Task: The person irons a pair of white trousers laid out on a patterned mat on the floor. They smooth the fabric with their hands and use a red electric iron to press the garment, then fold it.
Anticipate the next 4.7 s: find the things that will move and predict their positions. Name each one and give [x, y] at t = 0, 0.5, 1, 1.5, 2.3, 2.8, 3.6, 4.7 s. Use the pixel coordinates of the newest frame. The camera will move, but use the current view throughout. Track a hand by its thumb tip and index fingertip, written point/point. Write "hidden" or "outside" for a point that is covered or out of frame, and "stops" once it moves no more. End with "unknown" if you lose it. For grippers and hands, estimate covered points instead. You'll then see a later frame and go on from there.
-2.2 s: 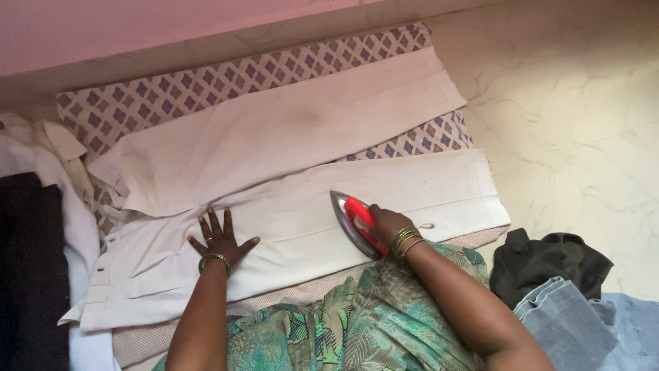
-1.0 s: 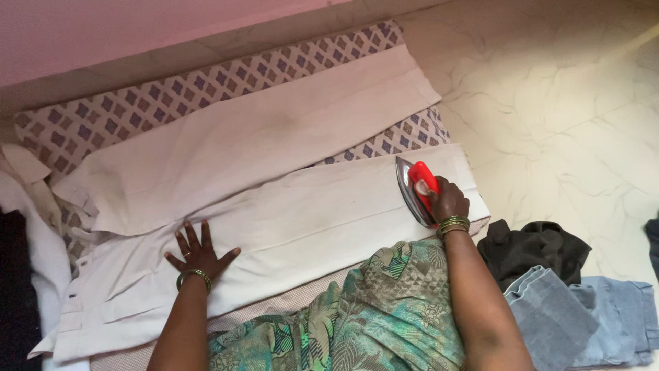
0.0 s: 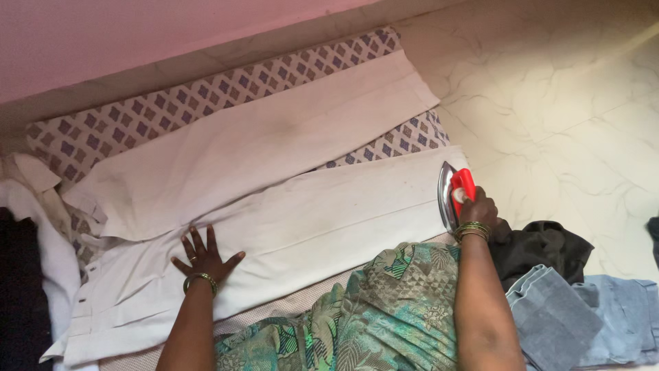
red electric iron: [456, 195] [412, 197] [323, 222] [266, 247] [307, 208] [314, 205] [289, 189] [296, 194]
white trousers: [257, 198] [257, 198] [257, 198] [257, 198] [257, 198] [260, 188] [269, 193] [279, 194]
right hand: [466, 197]/[475, 191] [422, 195]/[428, 184] [333, 219]/[335, 203] [269, 250]/[273, 231] [307, 206]/[318, 196] [318, 202]/[323, 188] [291, 187]/[299, 174] [301, 194]/[305, 178]

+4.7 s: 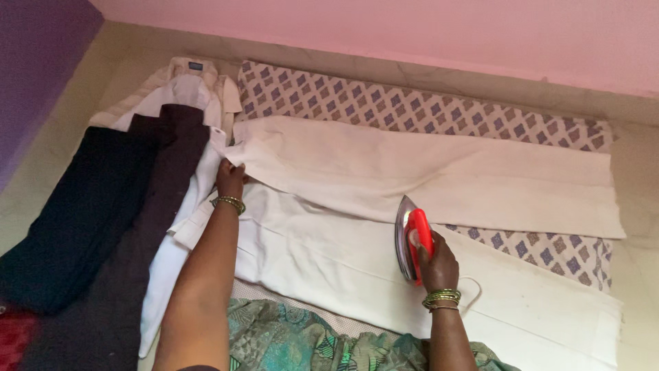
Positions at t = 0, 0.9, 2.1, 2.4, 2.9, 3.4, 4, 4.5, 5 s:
red electric iron: [414, 240] [420, 238] [301, 179] [296, 182] [286, 142] [299, 153] [334, 154] [407, 178] [433, 184]
white trousers: [396, 229] [376, 219] [371, 213] stops
left hand: [243, 164]/[239, 158] [218, 176]/[222, 171] [287, 193]/[274, 165] [288, 194]/[275, 166] stops
right hand: [420, 244]/[432, 232] [428, 242]/[439, 228] [309, 186]/[319, 161] [301, 206]/[303, 172] [289, 158]/[292, 129] [304, 168]/[305, 137] [346, 166]/[344, 138] [416, 189]/[424, 162] [439, 195]/[454, 170]

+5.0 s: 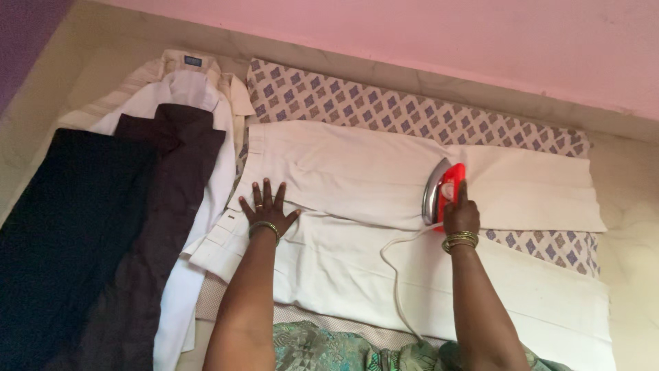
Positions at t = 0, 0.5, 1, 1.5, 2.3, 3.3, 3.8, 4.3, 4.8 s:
red electric iron: [443, 194] [353, 193] [389, 198] [463, 194] [488, 184] [459, 187] [424, 176] [402, 207] [464, 252]
right hand: [449, 204]/[463, 180] [365, 205]/[368, 175] [405, 210]/[405, 185] [476, 206]/[485, 181] [498, 191]/[512, 168] [474, 194]/[480, 170] [434, 183]/[443, 157] [418, 221]/[419, 193] [483, 270]/[488, 240]

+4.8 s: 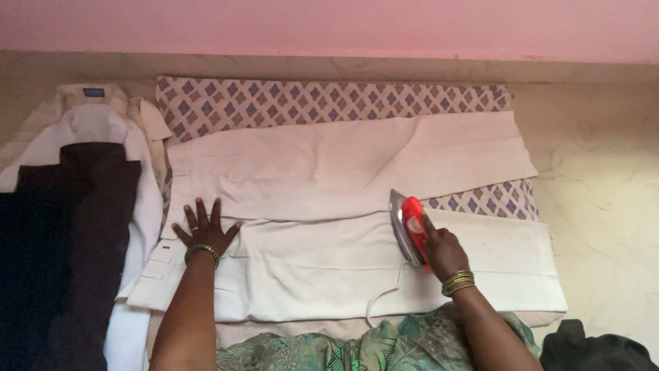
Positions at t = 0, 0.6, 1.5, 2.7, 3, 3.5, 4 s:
red electric iron: [409, 228] [413, 221] [382, 250] [382, 250] [375, 245] [455, 221] [468, 216]
left hand: [241, 225]/[216, 199] [278, 222]/[267, 195] [301, 231]/[295, 205] [303, 235]/[296, 208] [305, 234]/[294, 209] [301, 237]/[293, 214] [348, 218]/[352, 204]
right hand: [425, 243]/[424, 213] [428, 236]/[437, 206] [487, 194]/[498, 183] [414, 257]/[418, 228] [394, 264]/[398, 231] [469, 241]/[488, 220] [486, 234]/[504, 218]

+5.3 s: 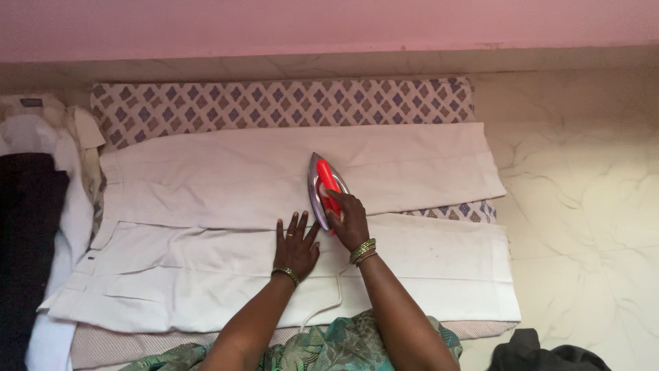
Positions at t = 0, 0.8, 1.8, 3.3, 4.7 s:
red electric iron: [326, 191] [330, 173] [446, 168] [335, 182] [465, 155]
right hand: [329, 213]/[330, 189] [326, 202]/[328, 175] [441, 186]/[454, 166] [357, 204]/[344, 181] [470, 173]/[477, 150]

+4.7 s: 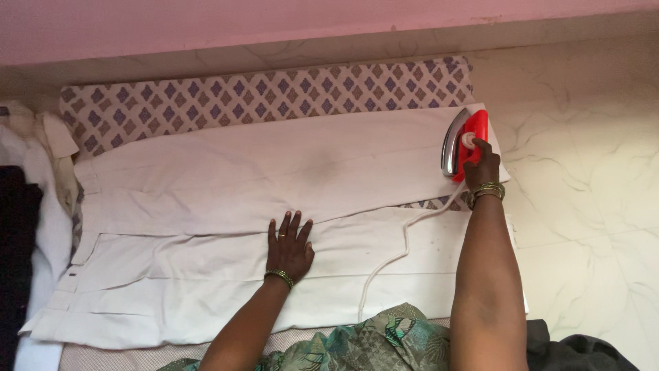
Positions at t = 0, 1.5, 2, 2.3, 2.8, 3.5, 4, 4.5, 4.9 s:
red electric iron: [464, 144] [497, 162] [509, 186] [493, 180] [334, 203] [377, 192] [459, 192] [454, 198] [343, 202]
left hand: [309, 245]/[309, 220] [309, 246]/[308, 221] [308, 247]/[307, 222] [308, 248]/[307, 223] [311, 249]/[307, 216] [310, 248]/[308, 219] [310, 247]/[308, 220] [310, 248]/[306, 220] [249, 331]/[251, 293]
right hand: [470, 164]/[477, 139] [500, 177]/[511, 155] [513, 200]/[525, 178] [493, 203]/[506, 177] [353, 237]/[343, 206] [388, 223]/[384, 193] [461, 218]/[468, 189] [457, 220]/[465, 194] [360, 230]/[350, 201]

